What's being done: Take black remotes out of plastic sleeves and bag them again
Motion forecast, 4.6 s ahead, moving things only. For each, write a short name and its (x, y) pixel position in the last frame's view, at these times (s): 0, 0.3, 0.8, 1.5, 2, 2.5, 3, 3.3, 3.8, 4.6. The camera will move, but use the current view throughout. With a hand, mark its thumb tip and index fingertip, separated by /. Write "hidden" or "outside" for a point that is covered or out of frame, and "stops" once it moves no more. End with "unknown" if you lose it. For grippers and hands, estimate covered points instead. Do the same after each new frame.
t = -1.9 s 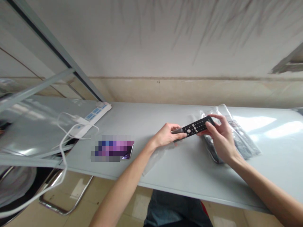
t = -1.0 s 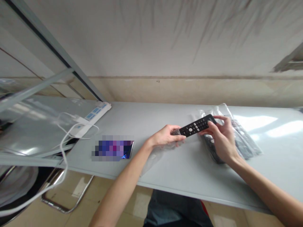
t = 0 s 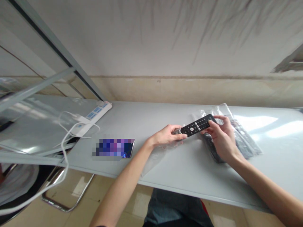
black remote: (196, 126) (201, 124) (203, 124) (191, 135) (184, 139) (202, 122) (172, 131) (162, 130) (184, 133) (188, 141)
clear plastic sleeve: (161, 153) (161, 153) (162, 154) (163, 154) (164, 152) (185, 123) (168, 131) (166, 131) (185, 133) (187, 136)
left hand: (191, 137)/(187, 137) (191, 137)/(185, 140) (191, 135)/(185, 139) (193, 138)/(190, 134) (194, 138)/(191, 126) (177, 129)/(184, 114) (177, 131)/(177, 130) (182, 131)/(181, 130) (190, 139)/(190, 122) (179, 136)/(182, 136)
right hand: (209, 121)/(214, 118) (215, 118)/(220, 115) (216, 118)/(222, 114) (204, 126)/(206, 120) (197, 130)/(199, 125) (216, 119)/(227, 119) (191, 136)/(192, 135) (186, 144)/(181, 138) (209, 121)/(206, 121) (192, 137)/(188, 122)

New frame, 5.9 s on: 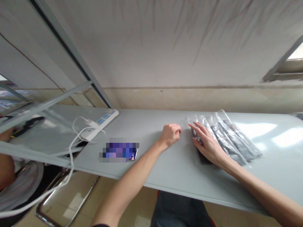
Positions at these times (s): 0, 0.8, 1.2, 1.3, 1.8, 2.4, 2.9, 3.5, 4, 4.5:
black remote: (200, 145) (191, 149) (190, 152) (190, 152) (188, 151) (188, 151) (185, 137) (188, 134) (190, 139) (191, 138)
clear plastic sleeve: (199, 141) (195, 140) (194, 140) (194, 139) (192, 139) (190, 135) (185, 123) (190, 121) (200, 123) (203, 122)
left hand: (176, 131)/(180, 135) (178, 139)/(178, 141) (179, 135)/(181, 138) (179, 134)/(180, 138) (178, 131)/(184, 132) (187, 127)/(187, 130) (173, 115)/(174, 118) (170, 114)/(174, 115) (176, 118)/(175, 119) (180, 119)/(178, 120)
right hand: (195, 137)/(188, 124) (192, 142)/(189, 126) (191, 144)/(186, 128) (191, 144)/(186, 127) (194, 145)/(185, 129) (194, 145)/(185, 128) (195, 134)/(197, 123) (212, 122)/(209, 125) (220, 119)/(217, 118) (225, 117)/(221, 115)

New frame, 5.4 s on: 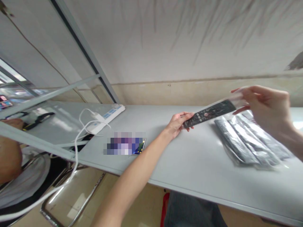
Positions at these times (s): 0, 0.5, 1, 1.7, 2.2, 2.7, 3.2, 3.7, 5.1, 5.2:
black remote: (208, 113) (199, 117) (187, 123) (187, 140) (181, 145) stops
clear plastic sleeve: (219, 108) hidden hidden (209, 111) (205, 115) (201, 119) (194, 121) stops
left hand: (197, 114)/(193, 117) (202, 122)/(198, 120) (200, 114)/(195, 119) (192, 128)/(195, 119) (193, 130)/(197, 127) (194, 126)/(196, 122) (200, 128)/(195, 121) (194, 128)/(189, 117) (189, 126)/(186, 118) unknown

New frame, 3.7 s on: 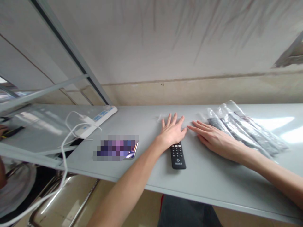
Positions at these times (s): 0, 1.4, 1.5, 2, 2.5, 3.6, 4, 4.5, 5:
black remote: (224, 139) (224, 139) (224, 139) (224, 139) (220, 139) (209, 125) (204, 111) (202, 102) (190, 97)
clear plastic sleeve: (222, 134) (222, 134) (222, 134) (222, 134) (218, 135) (203, 119) (198, 108) (195, 103) (192, 93)
right hand: (199, 135)/(188, 126) (203, 130)/(194, 123) (203, 130)/(195, 122) (213, 123)/(208, 115) (209, 129)/(208, 121) (203, 132)/(198, 122) (224, 104)/(213, 113) (225, 96)/(220, 103) (216, 56)/(213, 63)

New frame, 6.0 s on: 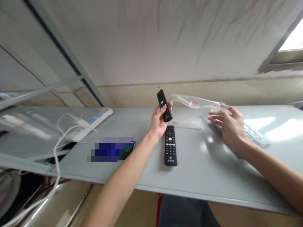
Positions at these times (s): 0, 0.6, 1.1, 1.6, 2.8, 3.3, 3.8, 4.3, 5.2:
black remote: (170, 146) (170, 146) (170, 146) (170, 146) (170, 146) (170, 146) (170, 146) (170, 146) (158, 143)
black remote: (164, 105) (159, 112) (159, 112) (165, 111) (190, 119) (191, 130) (189, 147) (173, 145) (166, 145)
clear plastic sleeve: (199, 103) (188, 119) (179, 120) stops
left hand: (167, 107)/(164, 105) (164, 112)/(163, 105) (165, 113)/(162, 107) (171, 112)/(170, 104) (196, 121)/(198, 117) (194, 122)/(191, 110) (197, 137)/(201, 126) (183, 137)/(199, 131) (175, 140)/(196, 130)
right hand: (215, 111)/(219, 107) (200, 119)/(202, 113) (202, 116)/(203, 110) (200, 119)/(198, 114) (187, 126)/(191, 137) (188, 135)/(202, 144) (186, 142)/(201, 155) (182, 143)/(195, 158) (187, 149)/(181, 151)

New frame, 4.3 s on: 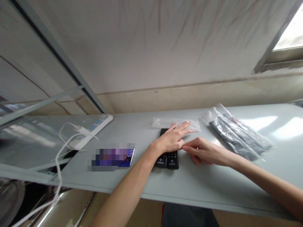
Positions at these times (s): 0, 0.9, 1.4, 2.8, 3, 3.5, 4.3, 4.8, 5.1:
black remote: (162, 150) (156, 149) stops
black remote: (172, 150) (165, 150) stops
black remote in clear sleeve: (246, 127) (246, 127) hidden (262, 111) (221, 116) (190, 132) (190, 128) (184, 114) (181, 116)
left hand: (182, 141)/(198, 135) (175, 145)/(196, 134) (177, 131)/(186, 131) (176, 129)/(178, 133) (176, 127)/(178, 131) (177, 120)/(181, 110) (183, 115)/(182, 123) (169, 110)/(170, 112) (169, 110)/(170, 111)
right hand: (181, 148)/(195, 163) (186, 154)/(180, 156) (218, 122)/(218, 109) (253, 104)/(259, 96) (216, 117)/(219, 104) (188, 135)/(189, 125) (192, 131)/(193, 115) (205, 117)/(199, 123) unknown

